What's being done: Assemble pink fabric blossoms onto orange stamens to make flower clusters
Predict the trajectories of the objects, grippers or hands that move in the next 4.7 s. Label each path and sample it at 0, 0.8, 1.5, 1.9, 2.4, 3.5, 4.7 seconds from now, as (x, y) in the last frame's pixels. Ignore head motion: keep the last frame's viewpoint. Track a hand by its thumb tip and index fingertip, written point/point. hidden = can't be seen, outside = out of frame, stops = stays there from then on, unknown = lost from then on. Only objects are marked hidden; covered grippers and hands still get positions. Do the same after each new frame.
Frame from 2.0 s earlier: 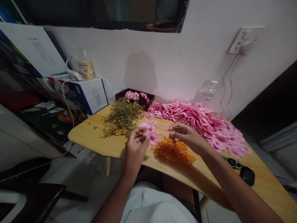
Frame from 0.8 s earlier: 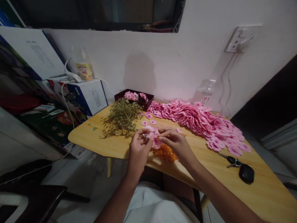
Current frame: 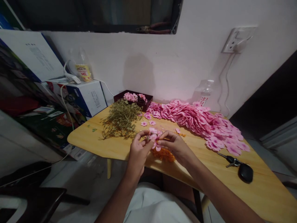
green sprig with pink blossoms: (153, 136) (157, 134) (164, 143) (158, 155) (157, 159) (162, 154) (174, 144)
left hand: (157, 139)/(149, 133) (161, 145)/(153, 136) (156, 141)/(157, 137) (155, 140)/(153, 139) (155, 141)/(154, 142) (155, 133)/(154, 133) (165, 140)/(165, 135)
right hand: (158, 144)/(161, 140) (160, 148)/(164, 137) (166, 132)/(173, 131) (163, 133)/(172, 132) (161, 136)/(173, 141) (170, 132)/(173, 132) (175, 133)/(184, 134)

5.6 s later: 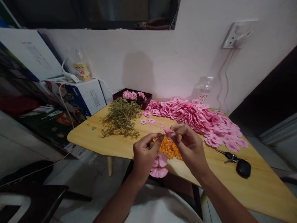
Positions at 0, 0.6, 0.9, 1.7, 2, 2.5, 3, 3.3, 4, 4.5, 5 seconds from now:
green sprig with pink blossoms: (160, 158) (159, 159) (158, 159) (159, 155) (172, 140) (178, 147) (165, 137) (153, 132) (149, 130) (141, 130) (133, 129)
large pink fabric blossom: hidden hidden hidden hidden hidden hidden hidden (214, 143) (180, 137) (148, 135) (143, 134)
left hand: (162, 138)/(162, 136) (161, 138)/(161, 137) (160, 139)/(160, 137) (158, 138)/(159, 137) (152, 132)/(156, 132) (169, 151)/(167, 149) (161, 141)/(153, 138) (156, 137)/(146, 142) (153, 137)/(152, 133) (146, 132)/(138, 128) (140, 131)/(133, 129)
right hand: (171, 135)/(180, 143) (173, 141)/(177, 148) (169, 141)/(175, 147) (163, 136)/(170, 141) (176, 129)/(185, 132) (180, 135)/(187, 140) (191, 139)/(193, 138) (215, 145)/(214, 144) (190, 150)/(184, 137) (160, 119)/(160, 120) (153, 116)/(153, 119)

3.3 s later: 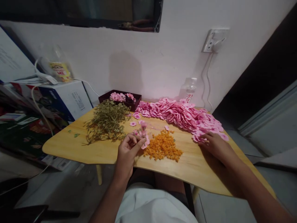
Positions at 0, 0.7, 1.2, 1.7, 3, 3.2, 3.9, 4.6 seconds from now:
green sprig with pink blossoms: (142, 134) (137, 133) (129, 133) (121, 133) (136, 137) (132, 135) (124, 132) (131, 134)
large pink fabric blossom: (200, 139) (168, 137) (137, 138) (132, 137) (145, 142) (139, 137) (132, 134) (138, 136)
small pink fabric blossom: hidden hidden hidden (141, 118) (146, 136) (140, 135) (132, 133) (139, 136)
left hand: (145, 140)/(135, 145) (141, 140)/(140, 136) (134, 135)/(126, 131) (129, 134)/(121, 132) (144, 142)/(136, 132) (136, 138)/(129, 130) (129, 136)/(121, 129) (136, 137)/(128, 130)
right hand: (202, 141)/(201, 140) (178, 149)/(172, 137) (150, 121)/(150, 122) (142, 118)/(143, 121) (146, 140)/(149, 134) (147, 136)/(148, 135) (146, 137)/(148, 137) (145, 138)/(149, 137)

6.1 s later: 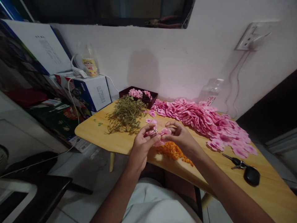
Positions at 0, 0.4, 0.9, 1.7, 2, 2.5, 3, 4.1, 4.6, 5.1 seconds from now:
green sprig with pink blossoms: (157, 133) (158, 133) (161, 135) (161, 133) (164, 130) (167, 129) (163, 131) (160, 135) (165, 140) (161, 143)
large pink fabric blossom: (165, 133) (165, 134) (166, 135) (167, 137) (173, 137) (177, 132) (173, 132) hidden hidden hidden
left hand: (162, 136)/(155, 125) (162, 137)/(154, 125) (163, 136)/(159, 127) (165, 140)/(160, 131) (165, 139)/(165, 139) (165, 139)/(160, 131) (164, 138)/(164, 137) (162, 135)/(160, 138) (161, 140)/(161, 137) (158, 141)/(160, 140)
right hand: (162, 139)/(166, 126) (163, 139)/(167, 127) (168, 137)/(169, 127) (165, 148)/(171, 135) (173, 138)/(179, 134) (177, 134)/(187, 127) (174, 134)/(184, 130) (166, 143)/(169, 135) (174, 143)/(179, 140) (197, 142)/(196, 140)

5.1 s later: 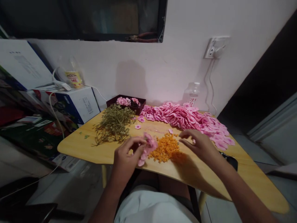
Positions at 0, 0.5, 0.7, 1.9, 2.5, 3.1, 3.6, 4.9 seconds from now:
green sprig with pink blossoms: (147, 147) (135, 140) (129, 137) (121, 134) (137, 136) (121, 132) (123, 133) (129, 135)
large pink fabric blossom: hidden (202, 141) (184, 132) (133, 136) (148, 143) (135, 137) (137, 138) (143, 140)
small pink fabric blossom: hidden hidden hidden (144, 131) (149, 141) (135, 137) (137, 137) (143, 139)
left hand: (144, 145)/(146, 144) (129, 136)/(128, 132) (125, 136)/(123, 132) (131, 138)/(126, 133) (147, 142)/(141, 136) (133, 137)/(125, 133) (136, 138)/(129, 134) (140, 139)/(133, 136)
right hand: (181, 141)/(180, 140) (198, 142)/(200, 144) (189, 134)/(187, 132) (145, 128)/(147, 129) (149, 142)/(154, 139) (159, 137)/(158, 138) (158, 138)/(159, 138) (153, 135)/(156, 135)

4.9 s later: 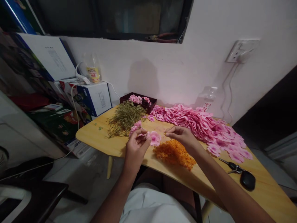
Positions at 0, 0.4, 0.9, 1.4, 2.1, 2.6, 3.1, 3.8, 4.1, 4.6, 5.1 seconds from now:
green sprig with pink blossoms: (142, 132) (144, 132) (145, 131) (147, 131) (148, 132) (148, 132) (149, 132) (150, 132) stops
large pink fabric blossom: (155, 139) (157, 140) (158, 140) (158, 140) (159, 143) (158, 141) (158, 141) (159, 141) stops
orange stamen: (165, 134) (161, 140) (160, 140) (160, 141) (160, 141) (159, 143) (160, 143) (162, 143) stops
left hand: (152, 138)/(146, 133) (156, 141)/(150, 135) (156, 142)/(152, 135) (158, 141)/(153, 136) (157, 140)/(150, 135) (157, 140)/(150, 135) (158, 141)/(151, 135) stops
right hand: (165, 135)/(167, 136) (160, 142)/(163, 142) (159, 140)/(162, 143) (159, 145)/(164, 140) (162, 142)/(161, 139) (161, 146)/(161, 140) (162, 144)/(162, 143) (163, 144)/(164, 140) (162, 144)/(162, 142) stops

